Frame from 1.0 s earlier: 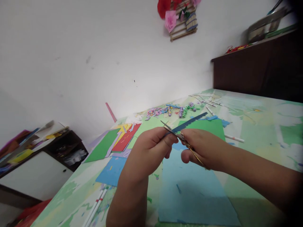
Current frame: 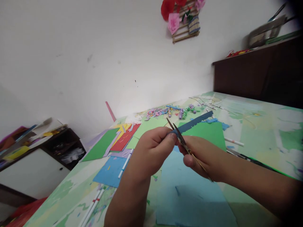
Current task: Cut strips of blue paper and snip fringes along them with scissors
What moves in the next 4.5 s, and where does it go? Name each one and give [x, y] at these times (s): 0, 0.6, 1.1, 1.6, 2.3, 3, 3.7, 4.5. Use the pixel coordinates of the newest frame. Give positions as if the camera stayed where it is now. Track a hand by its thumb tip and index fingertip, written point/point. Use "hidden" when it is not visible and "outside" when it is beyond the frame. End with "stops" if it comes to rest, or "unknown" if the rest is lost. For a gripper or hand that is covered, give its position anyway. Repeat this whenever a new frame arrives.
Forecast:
left hand: [174, 136]/[177, 149] [173, 134]/[175, 145] [176, 136]/[180, 149] [173, 134]/[176, 144] [176, 133]/[178, 145] [172, 134]/[174, 144] [172, 133]/[173, 143] [173, 133]/[176, 144]
right hand: [185, 161]/[184, 157] [183, 161]/[182, 154] [183, 162]/[182, 159] [181, 163]/[179, 156] [182, 160]/[181, 153] [182, 159]/[181, 156] [179, 161]/[180, 156] [178, 159]/[179, 155]

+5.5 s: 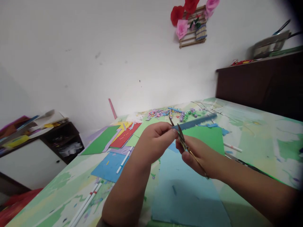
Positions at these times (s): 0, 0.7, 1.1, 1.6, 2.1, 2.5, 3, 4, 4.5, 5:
gold-handled scissors: [185, 144] [200, 122] [200, 118] [189, 120] [183, 125] [183, 130] [185, 132] stops
narrow fringed blue paper strip: [196, 122] [178, 124] [180, 129] [178, 126] [162, 119] [169, 124] [171, 125] [171, 126] stops
left hand: [174, 132]/[176, 140] [163, 125]/[161, 132] [171, 131]/[169, 137] [180, 128]/[183, 128] [165, 121]/[164, 124] [170, 126]/[173, 126] [172, 128]/[176, 130] stops
right hand: [182, 155]/[180, 152] [187, 122]/[187, 129] [183, 133]/[188, 130] [179, 132]/[178, 134] [173, 133]/[185, 132] [176, 139]/[189, 137] [178, 144]/[193, 141] [177, 148]/[188, 139] [178, 149]/[189, 139] [178, 148]/[190, 141]

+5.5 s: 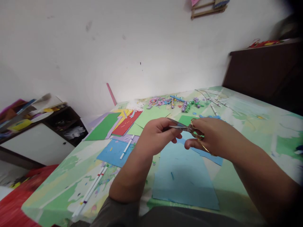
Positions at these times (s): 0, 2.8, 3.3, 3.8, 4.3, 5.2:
gold-handled scissors: [189, 129] hidden hidden [265, 147] [213, 122] [227, 106]
long wide blue paper strip: [201, 153] [201, 153] [205, 152] [188, 126] [200, 134] hidden
left hand: [179, 131]/[182, 132] [190, 133]/[190, 131] [198, 154]/[196, 149] [184, 110]/[183, 116] [192, 109]/[189, 116] [186, 123]/[188, 123]

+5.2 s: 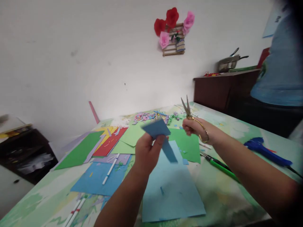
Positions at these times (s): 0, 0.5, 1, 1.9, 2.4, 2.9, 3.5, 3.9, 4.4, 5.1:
gold-handled scissors: [190, 118] [160, 144] [167, 146] [190, 122] [168, 137] [162, 147] [161, 149] [161, 150] [160, 150] [180, 125]
long wide blue paper strip: [162, 137] [150, 146] [153, 150] [141, 124] [120, 131] [117, 136] [117, 134] [116, 134] [115, 135] [133, 124]
left hand: [162, 133]/[164, 133] [138, 127]/[143, 132] [147, 127]/[149, 131] [167, 135]/[164, 144] [148, 122]/[149, 126] [150, 128]/[152, 132] [148, 128]/[151, 132] [149, 129]/[151, 134] [148, 130]/[151, 134] [154, 138]/[149, 146]
right hand: [183, 122]/[187, 130] [150, 152]/[155, 147] [159, 154]/[161, 150] [174, 124]/[174, 125] [159, 137]/[164, 142] [153, 146]/[159, 155] [152, 150]/[158, 157] [152, 151]/[158, 159] [152, 154]/[157, 159] [166, 131]/[171, 132]

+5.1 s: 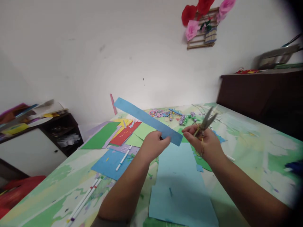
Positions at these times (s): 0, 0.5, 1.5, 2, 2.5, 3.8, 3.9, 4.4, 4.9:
gold-handled scissors: [202, 129] [193, 131] [190, 135] [206, 127] [203, 126] [176, 155] [176, 156] [174, 156] [172, 158]
long wide blue paper strip: [149, 120] [172, 118] [179, 117] [201, 119] [167, 109] [164, 137] [164, 137] [168, 138] [164, 140]
left hand: [169, 137]/[164, 145] [177, 139]/[169, 145] [173, 136]/[173, 135] [169, 129]/[166, 126] [151, 122]/[148, 122] [156, 126]/[156, 128] [157, 127]/[157, 129] [157, 130]/[158, 127] [158, 128]/[157, 122]
right hand: [184, 133]/[190, 135] [178, 139]/[183, 138] [179, 137]/[181, 140] [191, 126]/[194, 129] [197, 122]/[194, 127] [172, 160]/[178, 170] [173, 159]/[177, 171] [176, 155]/[175, 176] [175, 155]/[174, 179]

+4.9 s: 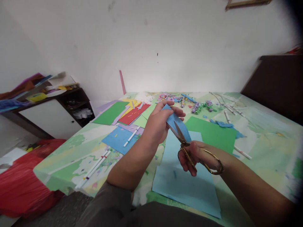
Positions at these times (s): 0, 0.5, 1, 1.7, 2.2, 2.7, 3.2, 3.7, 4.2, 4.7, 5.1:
gold-handled scissors: [186, 146] [195, 141] [206, 140] [210, 146] [213, 149] [215, 149] [214, 150] [215, 144] [214, 143] [211, 141] [213, 143]
long wide blue paper strip: [180, 125] [180, 132] [188, 149] [192, 154] [195, 156] [196, 155] [197, 153] [197, 153] [198, 154] [197, 152] [199, 157]
left hand: [175, 111]/[173, 104] [183, 116]/[185, 111] [196, 117]/[195, 119] [199, 121]/[199, 122] [203, 122]/[204, 123] [206, 121]/[207, 123] [206, 120]/[207, 122] [206, 122]/[207, 122] [204, 120]/[206, 120] [200, 117]/[201, 116] [204, 121]/[206, 120]
right hand: [191, 143]/[184, 166] [206, 133]/[193, 167] [222, 130]/[210, 172] [226, 140]/[225, 184] [232, 150]/[221, 182] [234, 150]/[220, 182] [238, 151]/[226, 181] [227, 138]/[222, 171] [217, 135]/[227, 176] [221, 130]/[227, 171] [223, 136]/[228, 173]

